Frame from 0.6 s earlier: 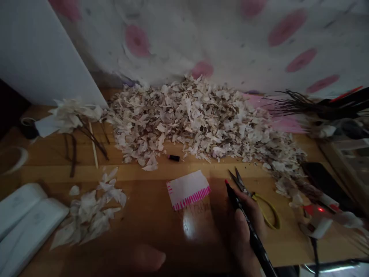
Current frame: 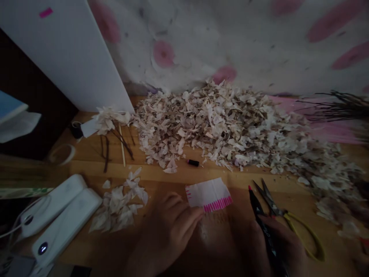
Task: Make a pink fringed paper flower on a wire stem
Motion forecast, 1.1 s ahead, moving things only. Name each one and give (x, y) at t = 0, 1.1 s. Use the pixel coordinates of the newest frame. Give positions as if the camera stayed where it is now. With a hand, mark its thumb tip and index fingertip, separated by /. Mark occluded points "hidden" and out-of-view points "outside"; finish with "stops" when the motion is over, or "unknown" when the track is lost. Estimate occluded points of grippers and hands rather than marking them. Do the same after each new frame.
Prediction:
black marker with pink tip: (265, 229) (224, 207)
left hand: (198, 213)/(204, 216) (208, 204)/(215, 196)
right hand: (249, 219)/(250, 218) (225, 227)/(226, 218)

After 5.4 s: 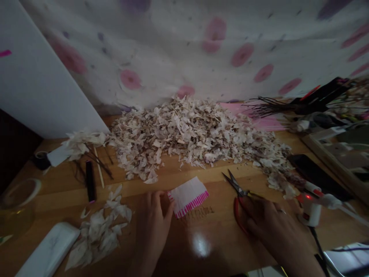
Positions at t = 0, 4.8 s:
white paper with pink striped edge: (189, 197) (199, 187)
left hand: (169, 198)/(165, 196) (199, 173)/(221, 173)

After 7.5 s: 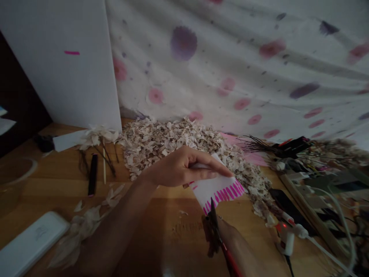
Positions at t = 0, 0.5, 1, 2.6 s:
white paper with pink striped edge: (217, 189) (218, 189) (217, 190) (205, 229)
scissors with red and yellow handles: hidden (218, 233) hidden (248, 231)
left hand: (218, 177)/(233, 176) (217, 178)/(235, 179) (215, 178)/(233, 180) (207, 222)/(219, 219)

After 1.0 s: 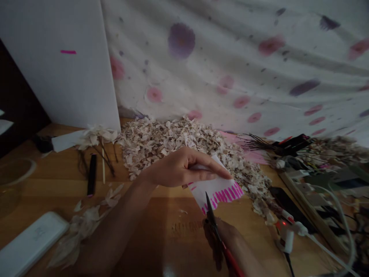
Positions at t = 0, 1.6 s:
white paper with pink striped edge: (216, 189) (204, 228)
left hand: (214, 177)/(231, 179) (205, 221)/(218, 217)

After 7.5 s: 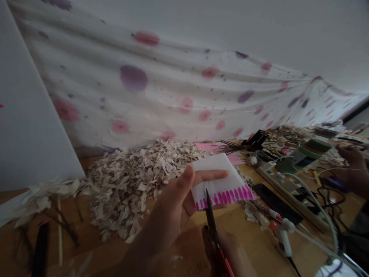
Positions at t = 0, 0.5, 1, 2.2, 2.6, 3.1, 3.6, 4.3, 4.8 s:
white paper with pink striped edge: (219, 182) (215, 183) (216, 181) hidden (216, 183) (216, 183) (212, 179) stops
scissors with red and yellow handles: (214, 233) (213, 231) (212, 231) (216, 232) (215, 227) (214, 224) (214, 235) (217, 230) (217, 225)
left hand: (194, 159)/(229, 174) (193, 159)/(225, 171) (188, 160)/(215, 166) unknown

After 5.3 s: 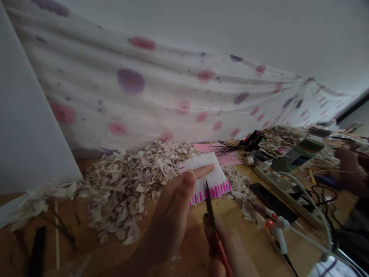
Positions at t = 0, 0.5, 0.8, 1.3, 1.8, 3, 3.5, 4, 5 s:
white paper with pink striped edge: (206, 178) (207, 182) (206, 179) (205, 178) (206, 178) (199, 172) (192, 167) stops
scissors with red and yellow handles: (212, 221) (210, 223) (211, 228) (215, 230) (215, 227) (217, 226) hidden hidden hidden
left hand: (192, 166)/(217, 172) (188, 161)/(220, 178) (179, 160)/(209, 169) (186, 162)/(209, 169) (193, 164)/(214, 169) (199, 169)/(218, 168) (199, 174)/(217, 196) (200, 173)/(218, 194) (196, 170)/(214, 170)
right hand: (190, 263)/(193, 239) (199, 231)/(197, 242) (187, 238)/(190, 228) (188, 244)/(192, 215) (182, 270)/(197, 219) (194, 229)/(195, 210) unknown

